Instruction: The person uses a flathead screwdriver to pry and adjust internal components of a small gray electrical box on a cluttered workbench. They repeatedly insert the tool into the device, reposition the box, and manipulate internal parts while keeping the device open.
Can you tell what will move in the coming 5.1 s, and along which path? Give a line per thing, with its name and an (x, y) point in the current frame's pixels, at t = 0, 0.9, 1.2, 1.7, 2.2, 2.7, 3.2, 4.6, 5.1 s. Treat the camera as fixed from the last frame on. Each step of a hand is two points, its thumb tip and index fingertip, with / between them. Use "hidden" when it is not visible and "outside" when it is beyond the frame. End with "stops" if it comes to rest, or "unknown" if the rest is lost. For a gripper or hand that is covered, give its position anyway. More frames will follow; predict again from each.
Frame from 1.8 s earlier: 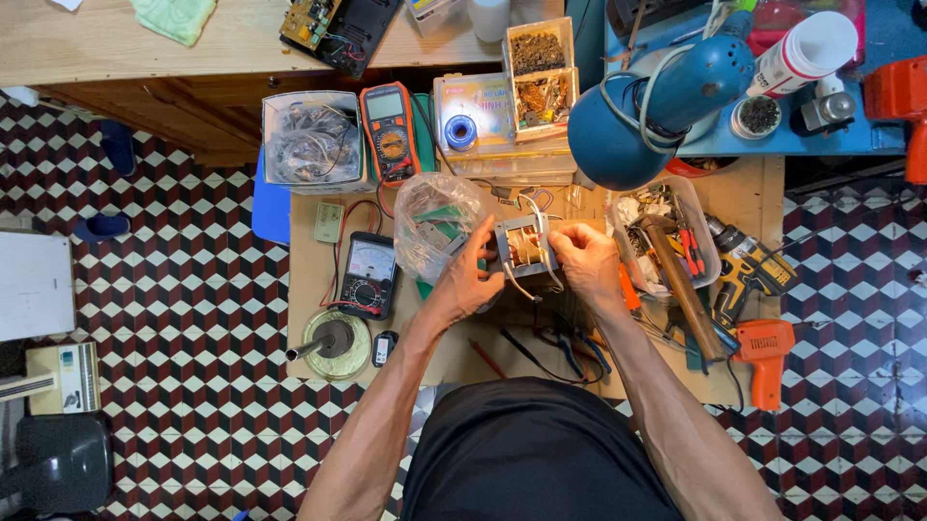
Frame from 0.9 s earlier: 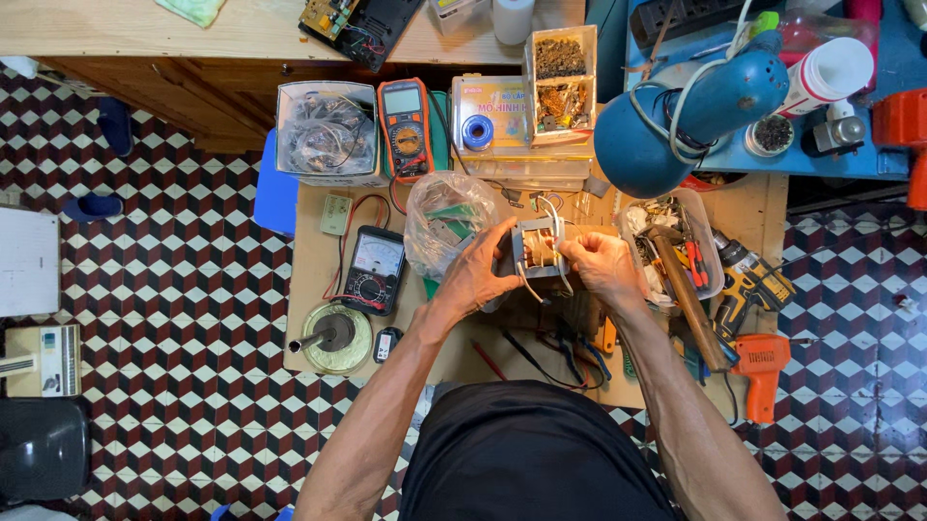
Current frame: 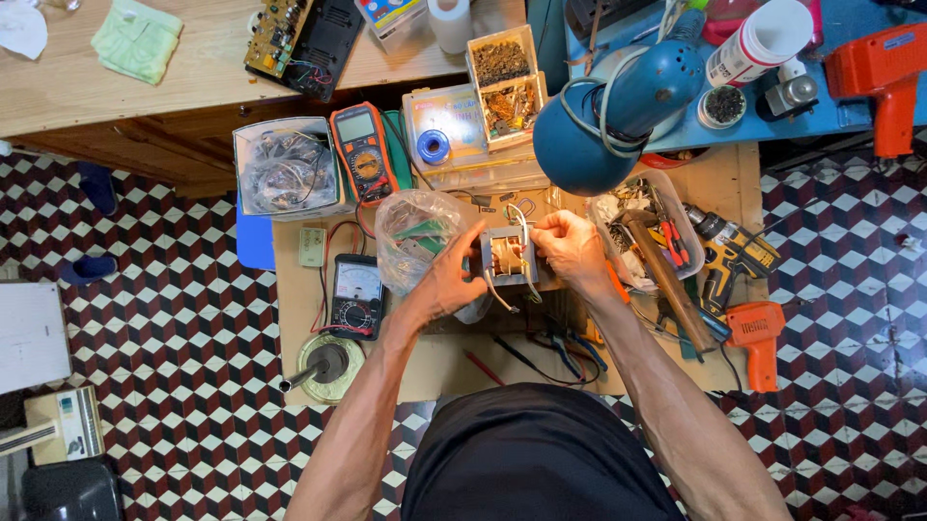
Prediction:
flat steel blade tool with wooden handle: (592, 327) (592, 327) (592, 327) hidden hidden hidden hidden (640, 383) (611, 323)
left hand: (481, 283)/(479, 224) (500, 289)/(486, 218) (500, 288)/(488, 218) (490, 258)/(475, 225) (485, 240)/(490, 230) (487, 236)/(493, 230) (489, 240)/(490, 237) (508, 281)/(461, 223) (478, 265)/(529, 236)
right hand: (530, 228)/(534, 232) (554, 236)/(558, 244) (548, 245)/(546, 252) (529, 251)/(533, 262) (529, 252)/(533, 257) (530, 252)/(535, 256) (526, 254)/(533, 256) (616, 408)/(610, 397) (583, 324)/(578, 322)

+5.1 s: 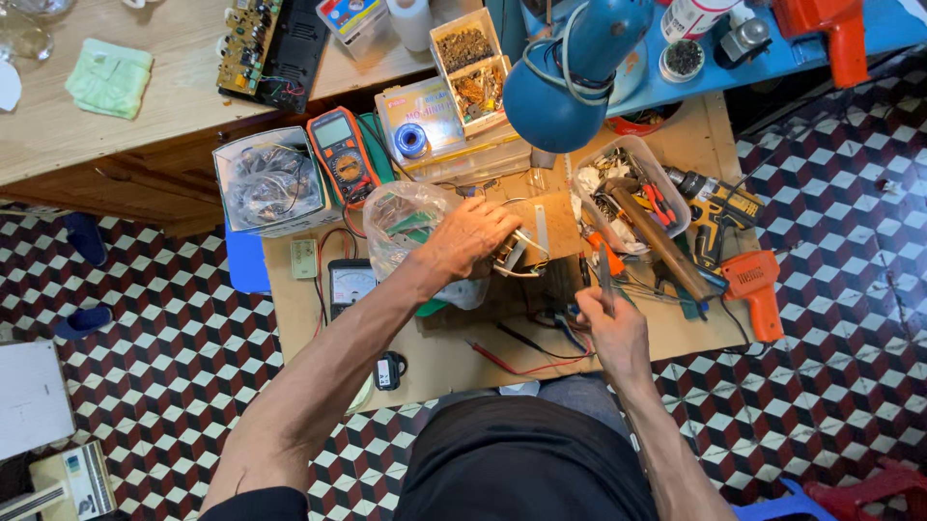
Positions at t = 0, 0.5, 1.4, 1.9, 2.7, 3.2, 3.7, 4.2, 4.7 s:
flat steel blade tool with wooden handle: (607, 287) (582, 218) (472, 308) (570, 303) (577, 316) (583, 266) (596, 275) (605, 273) (609, 253)
thin gray metal lamination strip: (542, 227) (555, 214) (447, 322) (427, 256) hidden hidden hidden hidden hidden
left hand: (473, 256)/(519, 220) (496, 275)/(499, 226) (443, 305)/(459, 297) (415, 245)/(418, 255) (543, 265)/(529, 210) (534, 226)/(520, 218) (529, 216)/(521, 220) (530, 217)/(517, 220) (506, 279)/(501, 217)
right hand: (583, 298)/(579, 298) (551, 228)/(568, 223) (469, 322)/(471, 328) (566, 302)/(560, 298) (566, 305)/(557, 303) (574, 262)/(563, 264) (569, 285)/(564, 263) (567, 282)/(566, 259) (565, 271)/(563, 249)

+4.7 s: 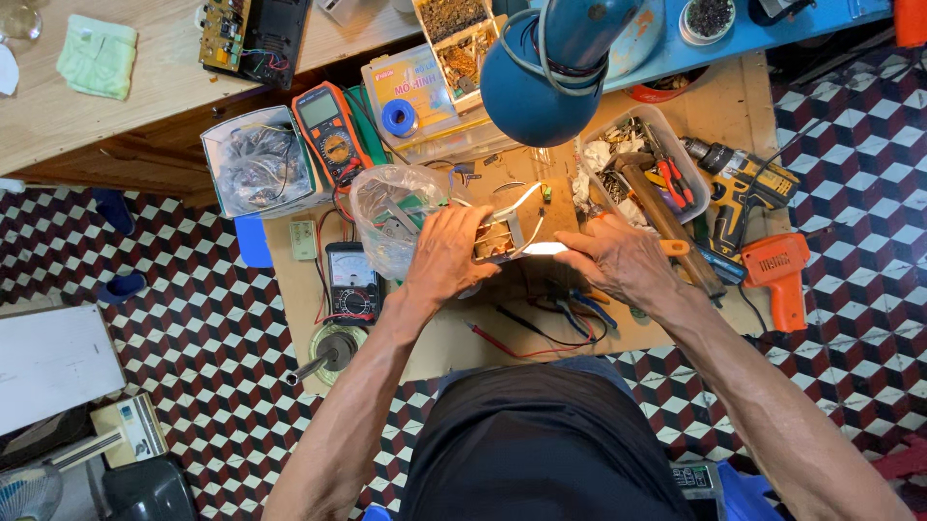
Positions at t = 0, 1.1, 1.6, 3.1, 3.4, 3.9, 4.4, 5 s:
flat steel blade tool with wooden handle: (605, 249) (559, 294) (561, 295) (576, 305) (563, 310) (560, 353) (535, 342) (525, 341)
left hand: (496, 271)/(489, 205) (518, 260)/(486, 214) (520, 272)/(487, 213) (521, 276)/(487, 215) (522, 276)/(485, 214) (500, 285)/(473, 233) (511, 278)/(474, 228) (503, 279)/(482, 206)
right hand: (560, 262)/(560, 237) (547, 255)/(540, 233) (546, 254)/(549, 224) (549, 264)/(558, 228) (539, 259)/(532, 237) (540, 308)/(531, 303) (530, 300)/(530, 275) (523, 295)/(507, 302)

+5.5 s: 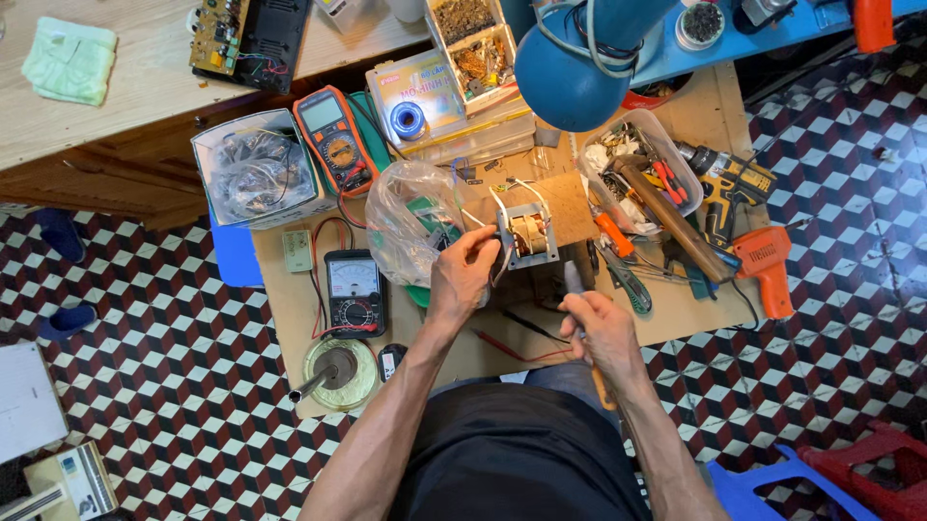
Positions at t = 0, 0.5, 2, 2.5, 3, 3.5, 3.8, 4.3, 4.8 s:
flat steel blade tool with wooden handle: (588, 336) (560, 307) (583, 290) (552, 302) (538, 306) (533, 305) (549, 299) (562, 282) (582, 279)
E-shaped gray metal lamination: (504, 243) (505, 237) (438, 245) hidden hidden hidden hidden hidden hidden
left hand: (496, 243)/(491, 225) (501, 239)/(494, 229) (439, 253)/(428, 232) (511, 278)/(485, 196) (505, 267)/(489, 205) stops
right hand: (568, 296)/(562, 310) (541, 271)/(544, 259) (577, 261)/(569, 250) (543, 294)/(544, 276) (526, 301)/(562, 260) (522, 300)/(569, 255) (536, 294)/(563, 249) (564, 287)/(561, 251) (569, 264)/(576, 234)

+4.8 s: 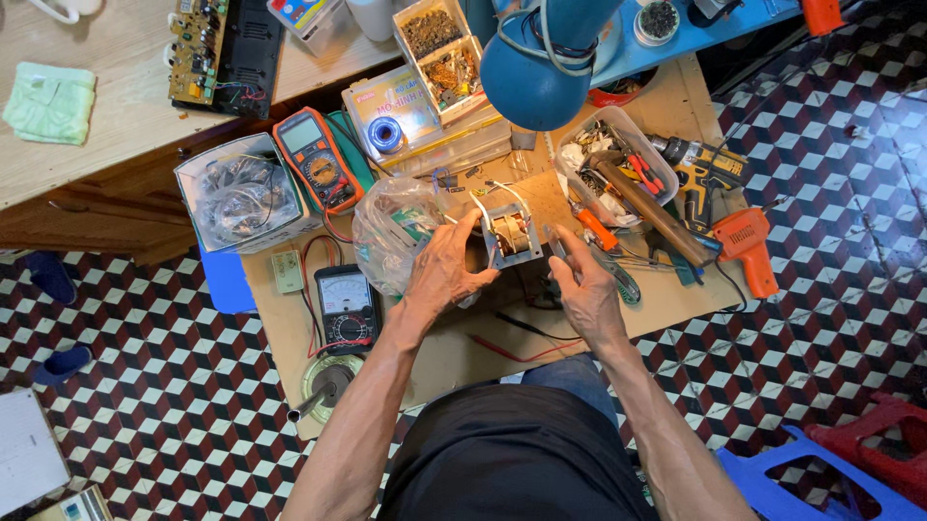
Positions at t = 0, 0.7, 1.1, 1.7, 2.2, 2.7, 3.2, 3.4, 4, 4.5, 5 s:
flat steel blade tool with wooden handle: (568, 275) (562, 289) (557, 296) (562, 291) (569, 292) (571, 294) (615, 303) (634, 302) (649, 288) hidden hidden
thin gray metal lamination strip: hidden hidden hidden hidden (449, 256) (426, 253) hidden hidden hidden hidden hidden
left hand: (492, 276)/(474, 209) (490, 273)/(473, 208) (490, 275)/(475, 211) (489, 274)/(471, 208) (467, 280)/(422, 242) (431, 269)/(416, 243) (509, 343)/(503, 337) (502, 309)/(478, 302) (473, 316)/(472, 310) (435, 257)/(421, 250) (477, 244)/(485, 253)
right hand: (554, 261)/(559, 232) (537, 251)/(541, 257) (542, 253)/(542, 262) (545, 249)/(545, 260) (549, 252)/(552, 261) (551, 255)/(553, 265) (585, 256)/(583, 258) (596, 267)/(594, 274) (603, 265)/(603, 270) (554, 254)/(549, 210) (535, 266)/(517, 197)

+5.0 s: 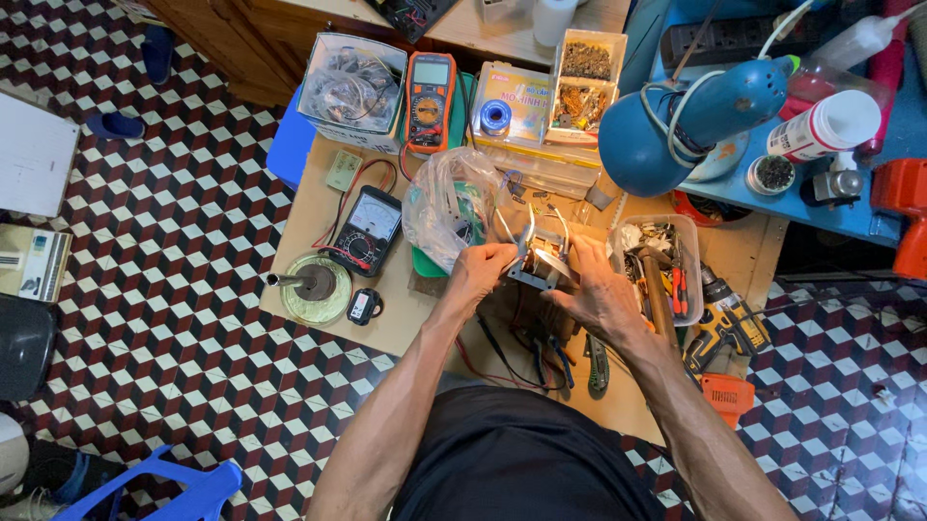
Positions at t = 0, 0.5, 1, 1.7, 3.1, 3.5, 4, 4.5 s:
small gray transformer with copper coil and white leads: (540, 263) (543, 260) (549, 261) (552, 254) (566, 248) (567, 248) (560, 244) (556, 242)
flat steel blade tool with wooden handle: hidden hidden (658, 328) hidden (626, 321) (613, 295) (602, 292) (579, 300)
left hand: (514, 248)/(515, 262) (519, 250)/(516, 250) (526, 243)/(531, 226) (536, 238)/(536, 238) (523, 277)/(564, 232) (526, 272)/(564, 206) (546, 285)/(520, 215) (545, 284)/(520, 218)
right hand: (549, 298)/(574, 232) (550, 299)/(570, 231) (552, 304)/(571, 237) (552, 305)/(579, 242) (613, 324)/(612, 325) (604, 290)/(594, 293) (595, 288)/(586, 284) (568, 292)/(557, 297)

